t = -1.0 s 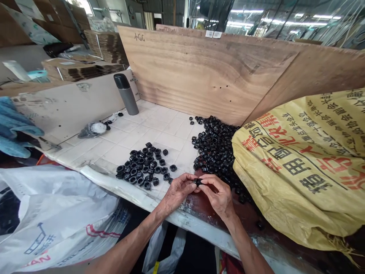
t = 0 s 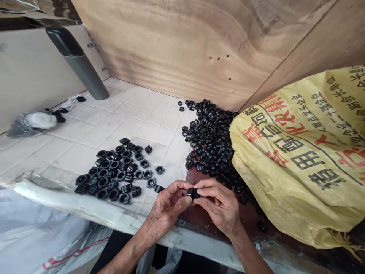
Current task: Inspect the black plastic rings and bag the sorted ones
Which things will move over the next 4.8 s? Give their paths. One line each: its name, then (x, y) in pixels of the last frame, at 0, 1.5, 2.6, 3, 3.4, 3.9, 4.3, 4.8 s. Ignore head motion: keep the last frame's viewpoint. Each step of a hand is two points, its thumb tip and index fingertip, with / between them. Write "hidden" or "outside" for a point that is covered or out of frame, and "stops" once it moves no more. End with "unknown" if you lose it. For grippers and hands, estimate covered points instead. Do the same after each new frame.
black plastic ring: (196, 193) (84, 123) (68, 115) stops
black plastic ring: (191, 193) hidden (189, 191) (195, 191) (185, 183) (188, 186) (190, 186) (187, 189)
black plastic ring: hidden hidden (222, 189) (210, 187) (194, 181) (193, 184) hidden hidden
right hand: (198, 200)/(198, 196) (101, 125)/(105, 116) (219, 192)/(220, 182) (210, 189)/(209, 183) (194, 185)/(193, 177) (194, 187)/(192, 180) (192, 187)/(193, 178) (194, 193)/(191, 191)

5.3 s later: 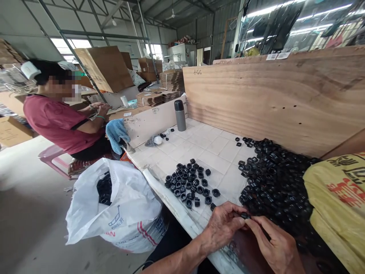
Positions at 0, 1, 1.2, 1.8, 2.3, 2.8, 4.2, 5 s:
black plastic ring: hidden hidden hidden hidden hidden hidden (242, 205) (248, 219)
left hand: (249, 221)/(249, 215) (249, 219)/(248, 213) (248, 216)/(248, 212) (251, 218)/(250, 213) (250, 218)/(249, 213) (245, 219)/(248, 213) (240, 209)/(245, 213) (250, 225)/(250, 216)
right hand: (250, 224)/(247, 223) (251, 221)/(247, 219) (250, 222)/(255, 236) (254, 221)/(249, 219) (253, 222)/(249, 217) (249, 218)/(248, 218) (264, 227)/(258, 222) (258, 227)/(253, 219)

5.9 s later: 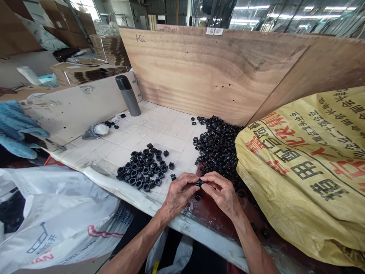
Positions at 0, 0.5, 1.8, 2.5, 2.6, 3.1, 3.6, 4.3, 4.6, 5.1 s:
black plastic ring: (199, 183) (197, 183) (198, 181) (197, 181) (196, 181) (197, 179) (185, 180) (172, 166) hidden hidden
black plastic ring: hidden hidden hidden hidden hidden hidden hidden hidden (198, 164) (196, 177)
left hand: (198, 188)/(200, 181) (198, 186)/(199, 180) (196, 184)/(198, 178) (197, 184)/(197, 179) (197, 184)/(197, 179) (198, 184)/(197, 179) (183, 181)/(187, 177) (175, 176)/(178, 167) (197, 168)/(202, 161) (196, 182)/(195, 173)
right hand: (203, 185)/(201, 182) (204, 184)/(199, 183) (202, 183)/(202, 186) (201, 182)/(200, 182) (201, 182)/(200, 182) (200, 182)/(200, 180) (197, 198)/(200, 196) (208, 184)/(209, 185) (203, 190)/(199, 184) (208, 179)/(205, 172)

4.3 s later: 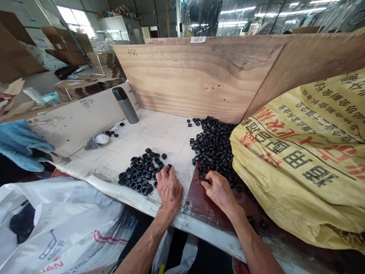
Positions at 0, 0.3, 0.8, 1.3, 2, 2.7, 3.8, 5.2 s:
black plastic ring: hidden (195, 163) (192, 175) (193, 176) (191, 175) (194, 176) (195, 177) (179, 177)
left hand: (173, 176)/(176, 168) (195, 167)/(199, 160) (192, 179)/(191, 172) (193, 180)/(192, 173) (192, 178)/(191, 170) (195, 182)/(194, 173) (197, 182)/(195, 175) (180, 179)/(180, 174)
right hand: (205, 182)/(206, 182) (201, 188)/(197, 182) (204, 176)/(200, 170) (200, 179)/(195, 174) (201, 177)/(200, 175) (199, 180)/(198, 177) (200, 177)/(201, 186) (210, 180)/(209, 177)

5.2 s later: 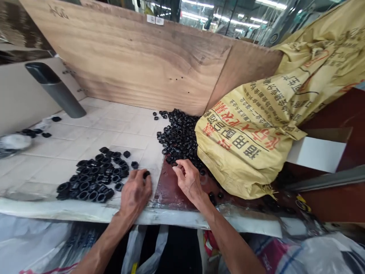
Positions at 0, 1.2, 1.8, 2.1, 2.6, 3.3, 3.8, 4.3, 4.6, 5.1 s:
black plastic ring: hidden hidden hidden hidden hidden (165, 173) (164, 167) (164, 163) (164, 164) (166, 166)
black plastic ring: hidden hidden hidden hidden hidden (174, 174) (169, 160) (167, 162) hidden hidden
left hand: (147, 176)/(148, 171) (143, 167)/(147, 161) (165, 169)/(166, 157) (168, 173)/(170, 167) (172, 181)/(176, 172) (167, 176)/(170, 170) (166, 170)/(164, 164) (162, 166)/(161, 166) (164, 168)/(161, 168) (165, 170)/(165, 164)
right hand: (177, 171)/(176, 168) (180, 169)/(188, 163) (184, 169)/(186, 163) (181, 177)/(179, 171) (191, 183)/(195, 173) (182, 177)/(180, 175) (172, 161)/(170, 157) (168, 166)/(170, 163) (168, 166)/(168, 163) (170, 167)/(167, 165)

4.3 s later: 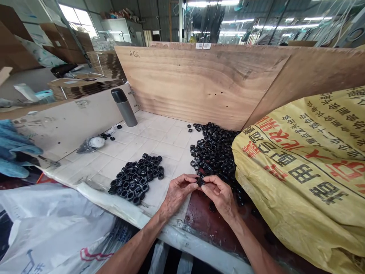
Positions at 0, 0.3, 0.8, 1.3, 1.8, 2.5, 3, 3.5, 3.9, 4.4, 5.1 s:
black plastic ring: (199, 181) (198, 183) (201, 185) (200, 184) (199, 184) (201, 185) (200, 185) (200, 184) (201, 185) (202, 187) (191, 184)
left hand: (198, 185)/(196, 184) (199, 187)/(195, 186) (201, 190)/(200, 183) (200, 190)/(199, 181) (201, 189)/(200, 181) (201, 191)/(200, 183) (200, 190)/(200, 182) (201, 190)/(201, 182) (201, 189)/(201, 183) (201, 190)/(202, 183) (189, 187)/(192, 180)
right hand: (203, 186)/(204, 182) (203, 186)/(203, 182) (205, 187)/(202, 184) (203, 187)/(202, 182) (205, 186)/(202, 183) (207, 184)/(209, 196) (206, 186)/(206, 190) (206, 188)/(202, 186) (206, 188)/(203, 187) (207, 188)/(204, 186) (208, 186)/(210, 189)

